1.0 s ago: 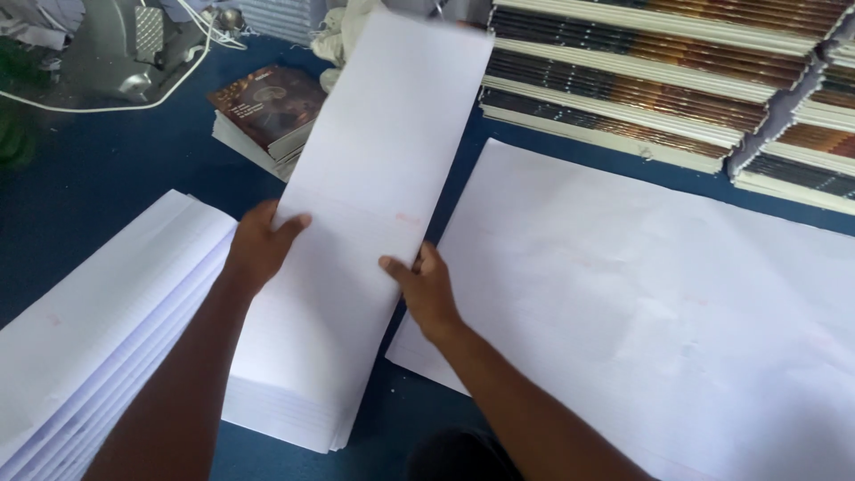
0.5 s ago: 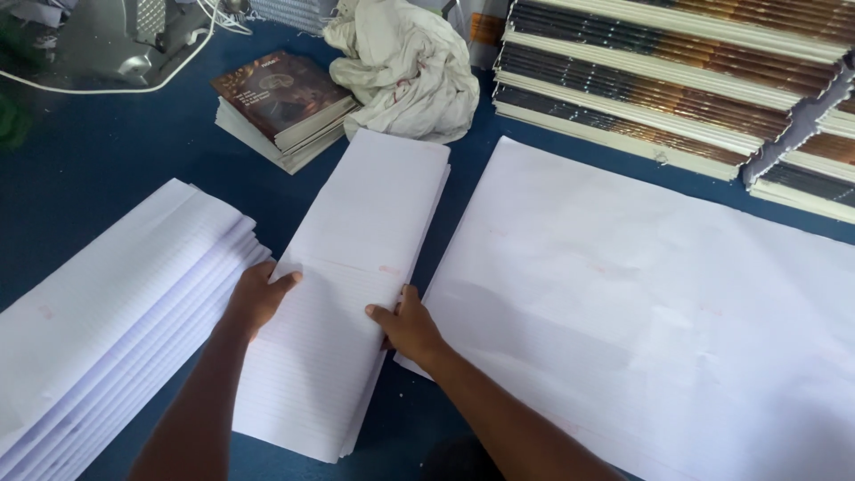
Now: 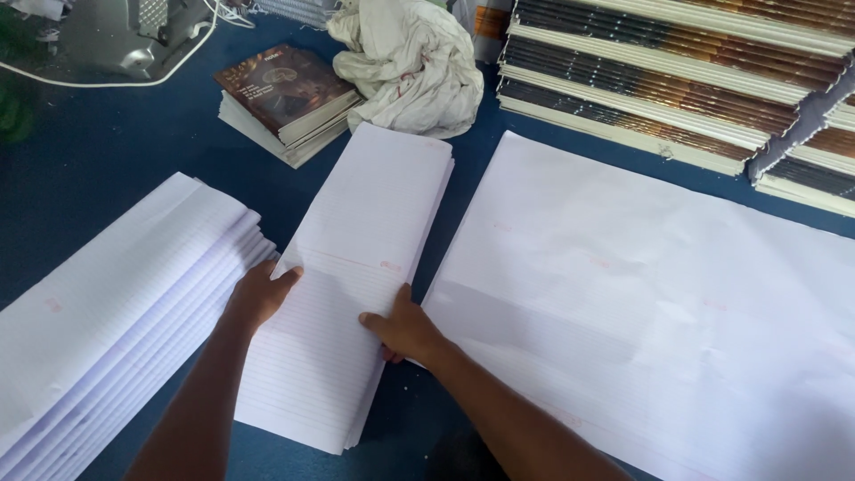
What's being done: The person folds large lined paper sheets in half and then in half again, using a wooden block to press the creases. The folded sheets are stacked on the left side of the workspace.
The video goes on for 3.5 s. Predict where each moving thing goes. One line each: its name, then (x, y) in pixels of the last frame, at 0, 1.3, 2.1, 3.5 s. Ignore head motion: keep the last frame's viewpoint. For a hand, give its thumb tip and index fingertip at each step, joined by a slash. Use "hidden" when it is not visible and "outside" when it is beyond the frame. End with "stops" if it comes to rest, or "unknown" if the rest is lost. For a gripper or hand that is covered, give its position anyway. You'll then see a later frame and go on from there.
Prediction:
left hand: (301, 271)/(277, 265) (298, 269)/(270, 239) (502, 298)/(505, 274) (686, 432)/(686, 406)
right hand: (363, 318)/(411, 287) (405, 310)/(425, 286) (617, 335)/(610, 317) outside

